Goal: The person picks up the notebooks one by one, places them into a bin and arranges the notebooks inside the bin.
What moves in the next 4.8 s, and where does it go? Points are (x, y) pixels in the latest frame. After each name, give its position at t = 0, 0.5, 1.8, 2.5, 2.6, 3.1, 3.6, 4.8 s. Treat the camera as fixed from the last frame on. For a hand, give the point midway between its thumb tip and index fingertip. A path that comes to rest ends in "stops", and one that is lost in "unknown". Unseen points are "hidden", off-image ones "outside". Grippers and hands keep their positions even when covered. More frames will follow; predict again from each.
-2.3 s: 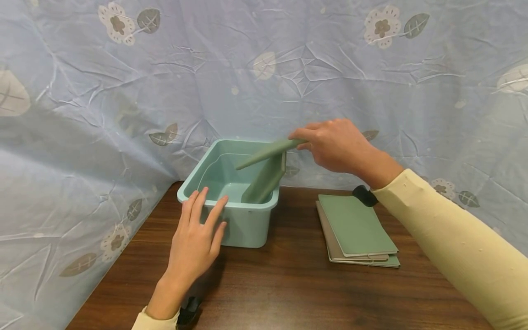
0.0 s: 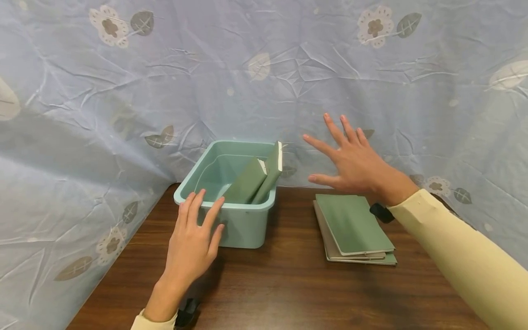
right hand: (297, 158) (304, 156) (310, 165) (307, 193) (307, 198) (308, 217) (311, 226) (315, 238)

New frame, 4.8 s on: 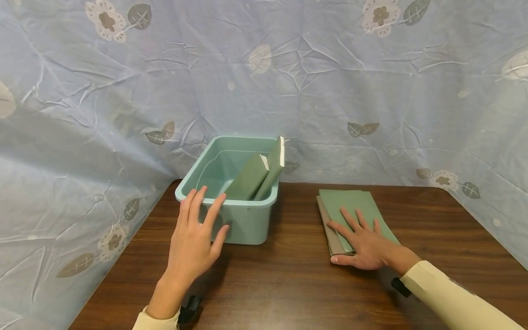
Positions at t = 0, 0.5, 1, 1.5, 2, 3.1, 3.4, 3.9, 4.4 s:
small green notebook: (356, 218) (356, 218) (356, 218) (356, 218) (357, 218) (357, 212) (354, 206) (350, 191) (348, 179)
right hand: (319, 235) (321, 237) (324, 239) (328, 240) (331, 234) (337, 225) (341, 215) (345, 193) (346, 178)

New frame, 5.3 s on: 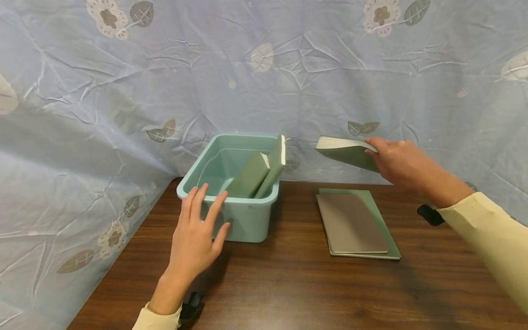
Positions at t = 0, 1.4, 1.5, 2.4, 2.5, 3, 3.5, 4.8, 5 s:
small green notebook: (352, 154) (350, 137) (349, 136) (341, 129) (341, 128) (330, 125) (318, 123) (268, 137) (268, 145)
right hand: (353, 151) (353, 133) (352, 133) (346, 126) (345, 125) (337, 121) (325, 119) (273, 134) (273, 142)

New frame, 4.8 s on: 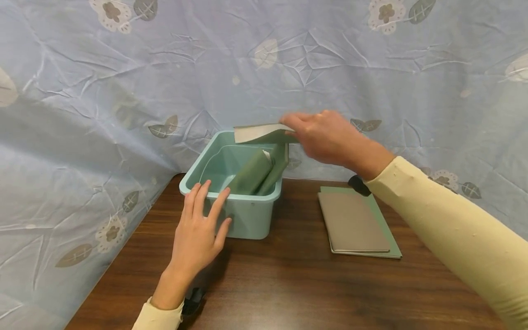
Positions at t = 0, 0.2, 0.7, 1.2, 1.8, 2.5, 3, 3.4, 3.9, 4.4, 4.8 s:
small green notebook: (274, 134) (273, 142) (271, 152) (247, 178) stops
right hand: (279, 130) (279, 138) (283, 148) (267, 164) (276, 163) (286, 159) (295, 162) unknown

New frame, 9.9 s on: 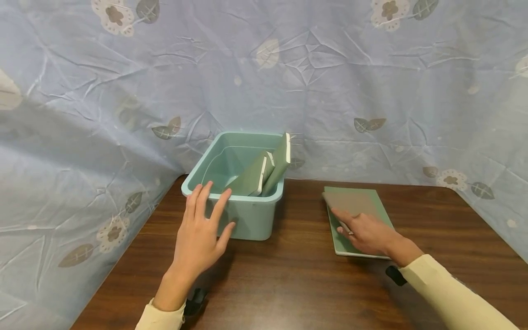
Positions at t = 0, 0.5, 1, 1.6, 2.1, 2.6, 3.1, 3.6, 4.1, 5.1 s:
brown notebook: (357, 212) (358, 211) (357, 209) (358, 209) (359, 203) (359, 193) (356, 176) (354, 159) (353, 147) (336, 133)
right hand: (323, 217) (324, 215) (324, 215) (324, 213) (333, 200) (336, 183) (337, 165) (336, 146) (333, 133) (318, 121)

